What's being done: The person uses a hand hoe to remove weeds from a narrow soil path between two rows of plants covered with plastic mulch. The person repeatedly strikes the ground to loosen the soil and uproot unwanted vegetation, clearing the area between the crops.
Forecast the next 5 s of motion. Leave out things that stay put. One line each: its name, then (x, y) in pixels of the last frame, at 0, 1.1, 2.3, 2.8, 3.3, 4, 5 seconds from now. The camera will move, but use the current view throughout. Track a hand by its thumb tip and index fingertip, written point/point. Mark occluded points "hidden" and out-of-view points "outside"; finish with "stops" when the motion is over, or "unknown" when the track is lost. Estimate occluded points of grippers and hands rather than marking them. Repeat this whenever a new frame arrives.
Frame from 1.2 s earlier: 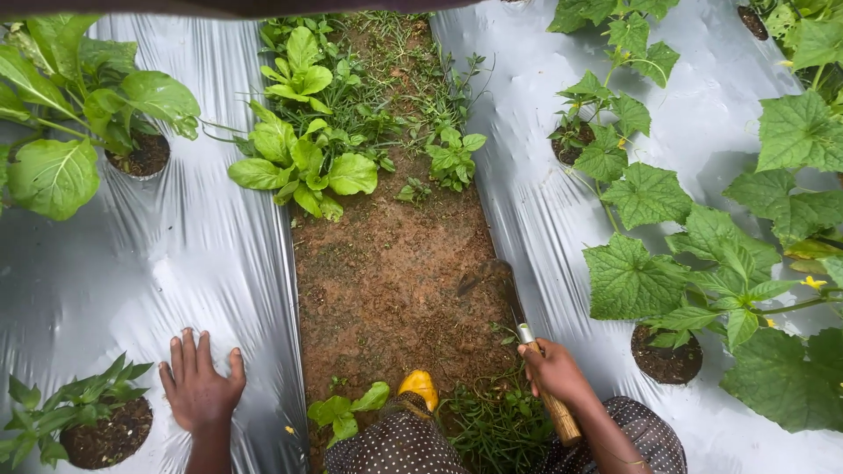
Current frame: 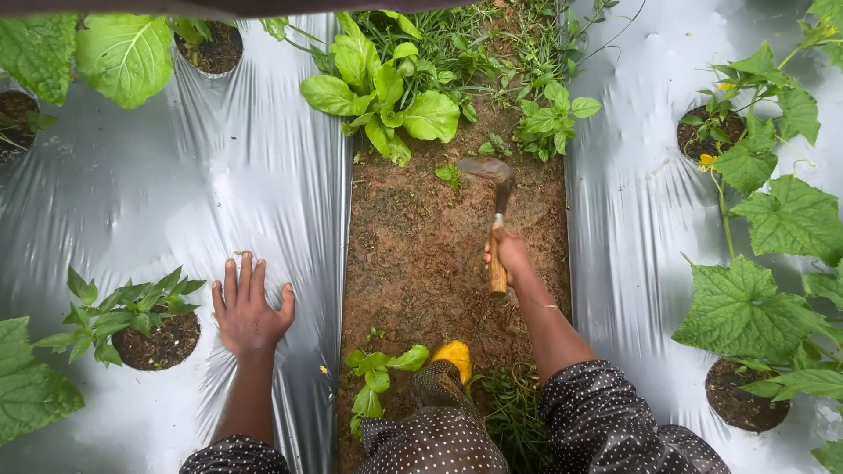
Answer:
right hand: (499, 231)/(489, 236) (627, 363)/(623, 360) (591, 206)/(590, 218) (565, 204)/(567, 213) (577, 137)/(577, 148) (465, 133)/(478, 133) (433, 142)/(451, 132)

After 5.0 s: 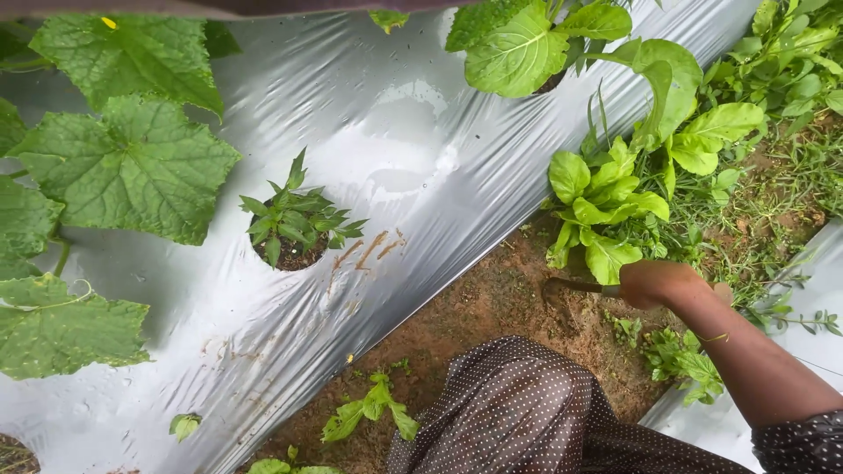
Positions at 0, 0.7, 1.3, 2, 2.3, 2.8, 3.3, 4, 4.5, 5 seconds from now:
right hand: (616, 294)/(638, 304) (661, 335)/(664, 342) (632, 453)/(615, 454) (612, 468)/(597, 466) (607, 460)/(591, 458) (599, 462)/(583, 458) outside/(637, 467) (639, 410)/(636, 406) (637, 414)/(632, 403) (655, 417)/(642, 409)

